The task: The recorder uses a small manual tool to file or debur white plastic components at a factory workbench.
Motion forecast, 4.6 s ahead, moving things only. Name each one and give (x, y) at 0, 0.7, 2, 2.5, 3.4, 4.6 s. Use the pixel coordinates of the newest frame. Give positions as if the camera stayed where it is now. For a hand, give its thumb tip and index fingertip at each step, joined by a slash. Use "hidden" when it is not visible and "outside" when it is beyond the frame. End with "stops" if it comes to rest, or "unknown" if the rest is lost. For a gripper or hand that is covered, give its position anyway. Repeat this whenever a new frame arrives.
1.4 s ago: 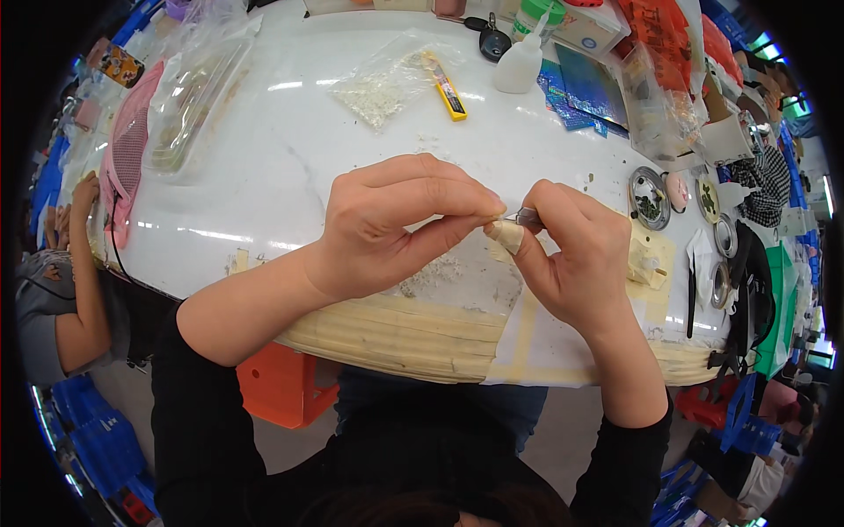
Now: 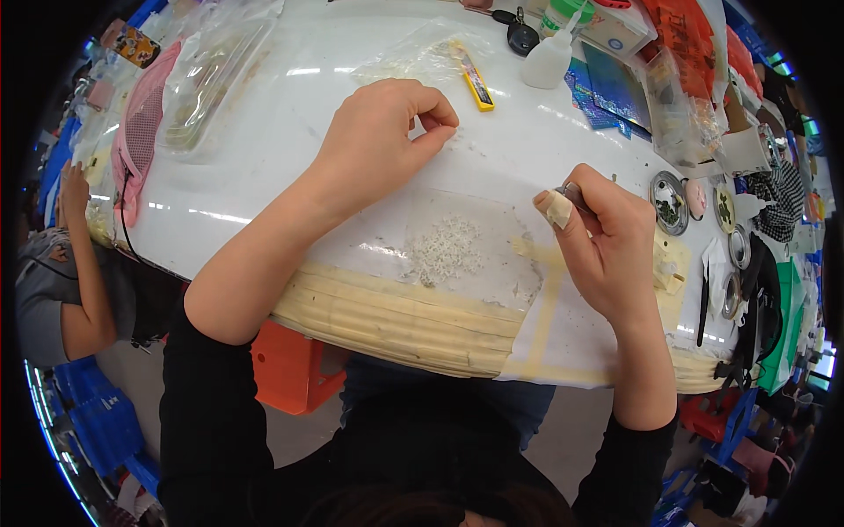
small metal craft knife: (572, 194) (566, 193) (575, 210) (564, 212) (570, 204) (547, 200)
tiny white plastic part: hidden hidden (515, 185) (523, 195) (522, 192) (527, 197)
left hand: (443, 132)/(442, 127) (481, 236)/(484, 230) (503, 170)/(515, 144) (509, 192)/(516, 184) (501, 209)/(511, 199) (499, 211)/(519, 194)
right hand: (530, 201)/(577, 219) (538, 201)/(568, 214) (545, 215)/(531, 190) (552, 223)/(532, 196) (541, 217)/(536, 189) (518, 208)/(546, 216)

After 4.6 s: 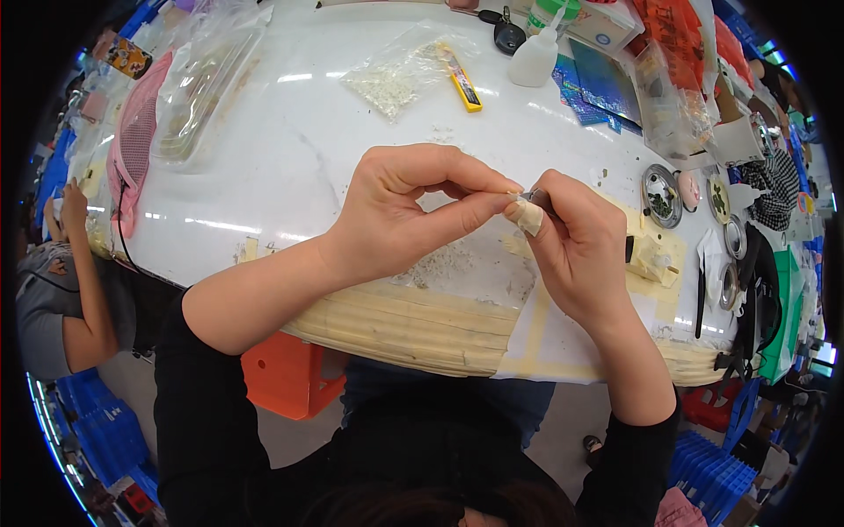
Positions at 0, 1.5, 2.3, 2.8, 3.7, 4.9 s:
small metal craft knife: (537, 198) (538, 195) (536, 196) (573, 198) (585, 223) (543, 199)
left hand: (489, 210)/(508, 193) (490, 205)/(505, 194) (490, 205)/(505, 194) (496, 199)/(498, 200) (491, 204)/(499, 191) (478, 197)/(500, 188)
right hand: (509, 206)/(536, 213) (505, 209)/(540, 214) (505, 211)/(535, 217) (544, 204)/(526, 168) (543, 218)/(522, 188) (541, 209)/(563, 206)

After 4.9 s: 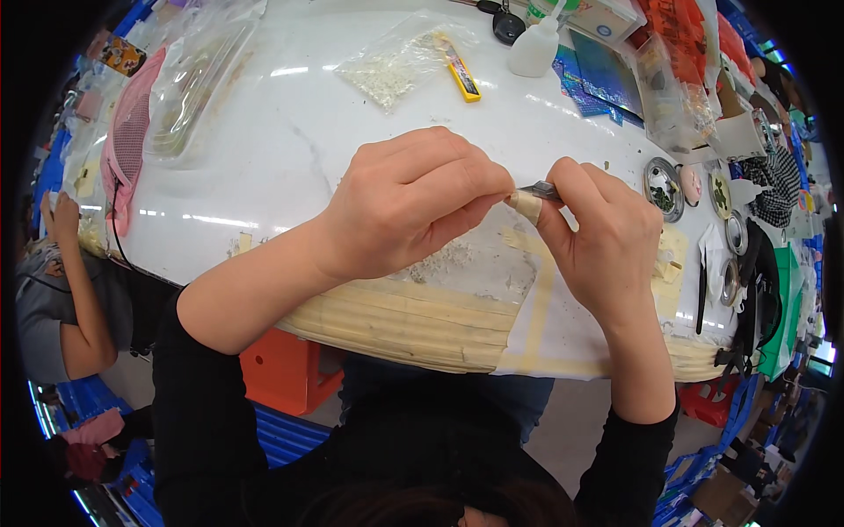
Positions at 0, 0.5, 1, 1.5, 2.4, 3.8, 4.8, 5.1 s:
small metal craft knife: (543, 191) (542, 191) (541, 196) (544, 193) (540, 197) (554, 269) (579, 235) (573, 228)
tiny white plastic part: (512, 194) (512, 194) (512, 196) (511, 192) (510, 197) (502, 168) hidden hidden
left hand: (476, 189)/(500, 180) (477, 190)/(500, 182) (479, 193)/(500, 183) (480, 192)/(497, 187) (480, 195)/(497, 190) (483, 172)/(487, 166) (473, 213)/(462, 201) (477, 215)/(467, 206)
right hand: (541, 202)/(564, 198) (541, 204)/(563, 201) (529, 205)/(556, 201) (525, 205)/(557, 195) (526, 205)/(557, 203) (536, 209)/(584, 238) (544, 191)/(589, 214) (550, 199)/(581, 213)

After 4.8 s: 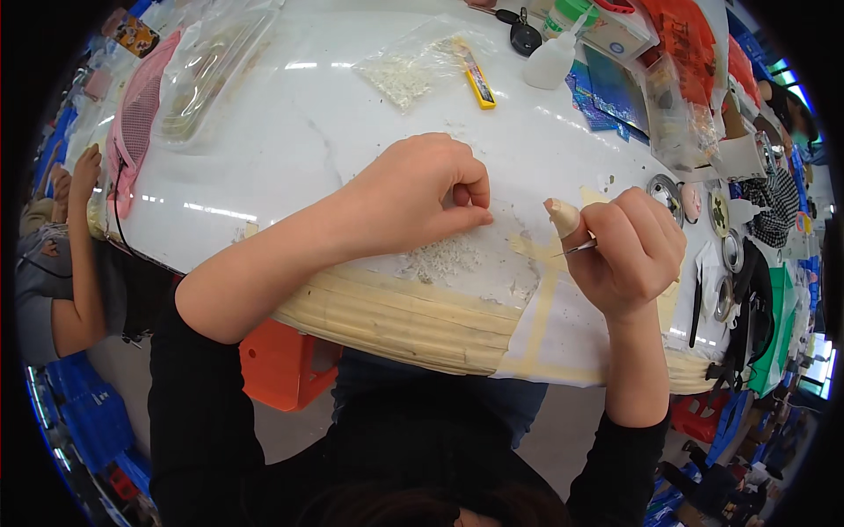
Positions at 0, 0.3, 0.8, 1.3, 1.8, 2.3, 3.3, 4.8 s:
small metal craft knife: (584, 245) (579, 238) (570, 228) (585, 231) (588, 233) (555, 200) (535, 200) (566, 207)
tiny white plastic part: hidden (494, 221) (520, 183) (529, 192) (528, 187) (525, 199) (515, 198) (517, 192)
left hand: (482, 218)/(472, 205) (485, 220)/(477, 211) (515, 176)/(511, 195) (514, 193)/(513, 196) (497, 202)/(510, 191) (490, 193)/(516, 186) (478, 186)/(511, 183) (503, 198)/(506, 195)
right hand: (554, 200)/(595, 226) (558, 209)/(587, 224) (534, 222)/(547, 203) (547, 218)/(544, 195) (545, 225)/(547, 193) (535, 202)/(575, 207) (528, 207)/(558, 211) (546, 218)/(536, 192)

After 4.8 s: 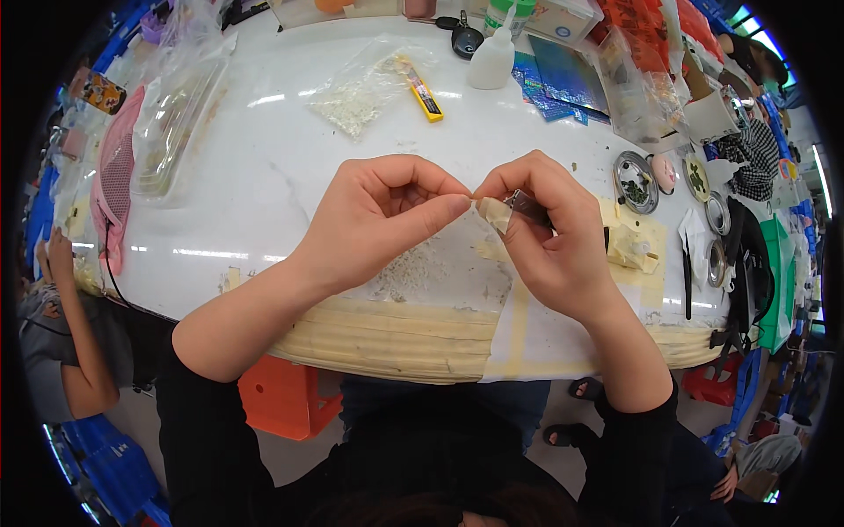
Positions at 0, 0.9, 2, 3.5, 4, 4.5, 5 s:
small metal craft knife: (525, 206) (546, 215) (507, 202) (500, 210) (508, 203) (518, 189) (517, 191)
tiny white plastic part: (472, 200) (468, 201) (470, 205) (471, 211) (465, 195) (425, 157) hidden
left hand: (457, 208)/(462, 205) (458, 186)/(454, 217) (446, 204)/(465, 195) (439, 215)/(462, 197) (439, 196)/(454, 184) (415, 164)/(415, 158) (437, 235)/(429, 224)
right hand: (508, 220)/(490, 197) (504, 223)/(487, 198) (479, 220)/(520, 204) (506, 218)/(519, 212) (491, 217)/(525, 206) (498, 204)/(534, 198) (501, 201)/(535, 198)

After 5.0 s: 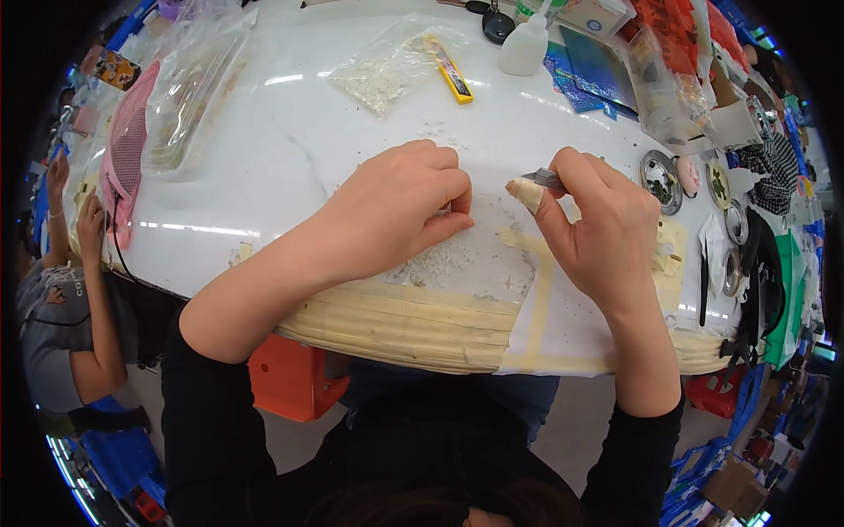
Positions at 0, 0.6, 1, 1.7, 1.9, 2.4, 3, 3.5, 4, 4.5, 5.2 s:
small metal craft knife: (545, 179) (559, 214) (553, 225) (561, 224) (576, 213) (559, 192) (540, 188) (537, 189) (536, 192) (535, 197) (538, 190)
tiny white plastic part: hidden (490, 156) (497, 181) (501, 184) (510, 177) (508, 181) (506, 190) stops
left hand: (460, 219)/(452, 207) (483, 156)/(480, 188) (487, 162)/(493, 196) (490, 169)/(481, 197) (494, 183)/(497, 188) (478, 189)/(490, 174) (478, 184)/(494, 179) (480, 185)/(496, 180) (476, 185)/(496, 181) (478, 192)/(494, 187) (480, 198)/(487, 193)
right hand: (528, 188)/(563, 187) (527, 206)/(521, 181) (526, 207)/(512, 181) (525, 216)/(512, 185) (538, 205)/(523, 176) (519, 213)/(523, 180) (530, 195)/(564, 194) (519, 201)/(555, 194) (532, 200)/(555, 197) (539, 205)/(559, 199) (517, 203)/(563, 193)

